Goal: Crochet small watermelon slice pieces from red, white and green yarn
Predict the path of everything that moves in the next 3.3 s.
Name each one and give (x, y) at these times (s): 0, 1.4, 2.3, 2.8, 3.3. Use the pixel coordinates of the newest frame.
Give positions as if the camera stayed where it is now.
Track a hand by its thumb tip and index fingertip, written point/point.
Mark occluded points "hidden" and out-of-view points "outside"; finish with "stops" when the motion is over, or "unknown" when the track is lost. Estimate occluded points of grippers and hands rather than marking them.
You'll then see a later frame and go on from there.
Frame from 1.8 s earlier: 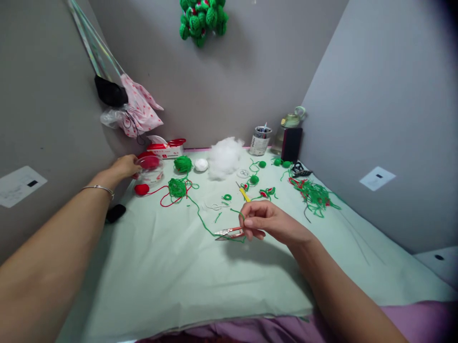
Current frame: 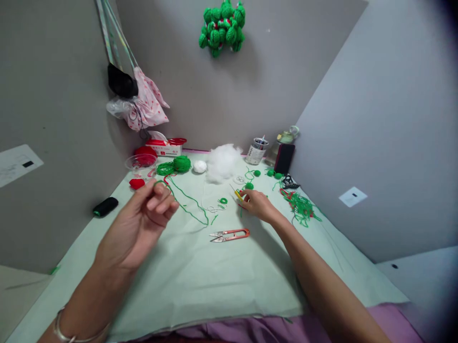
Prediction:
yellow crochet hook: (238, 195) (241, 240) (245, 242) (273, 261) (266, 238)
loose green yarn: (182, 207) (202, 217) (205, 219) stops
crocheted watermelon slice: (243, 193) (232, 222) stops
left hand: (165, 181)/(162, 198) (224, 236)/(216, 250) (227, 235)/(235, 237) (238, 249)/(236, 229) (234, 259)/(241, 245)
right hand: (237, 200)/(239, 199) (228, 247)/(234, 257) (235, 244)/(233, 259) (243, 253)/(236, 254) (251, 241)/(246, 257)

